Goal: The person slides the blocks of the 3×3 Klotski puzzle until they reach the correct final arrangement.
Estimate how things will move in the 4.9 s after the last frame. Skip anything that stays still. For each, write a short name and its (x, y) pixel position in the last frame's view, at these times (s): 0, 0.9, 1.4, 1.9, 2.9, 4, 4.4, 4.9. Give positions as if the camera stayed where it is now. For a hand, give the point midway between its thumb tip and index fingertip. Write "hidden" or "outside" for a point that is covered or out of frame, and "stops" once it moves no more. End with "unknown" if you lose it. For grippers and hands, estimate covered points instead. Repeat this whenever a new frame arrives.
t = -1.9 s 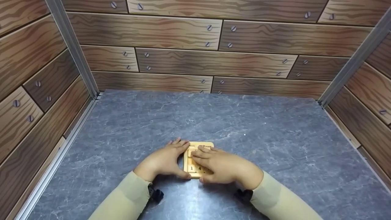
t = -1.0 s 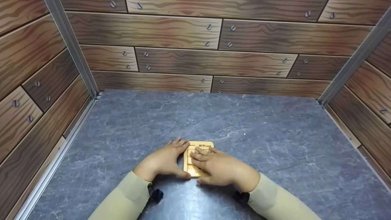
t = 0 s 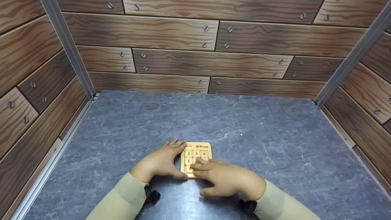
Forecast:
right hand: (201, 183) (215, 183) (209, 182) (212, 174) (211, 167) (204, 163) (202, 164) (207, 164)

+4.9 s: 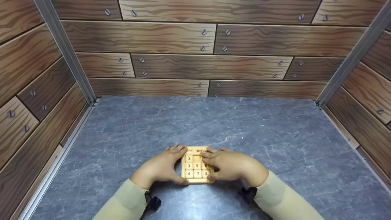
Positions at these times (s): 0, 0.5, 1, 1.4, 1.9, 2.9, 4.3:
right hand: (208, 169) (199, 170) (205, 169) (204, 173) (199, 179) (199, 186) (207, 187)

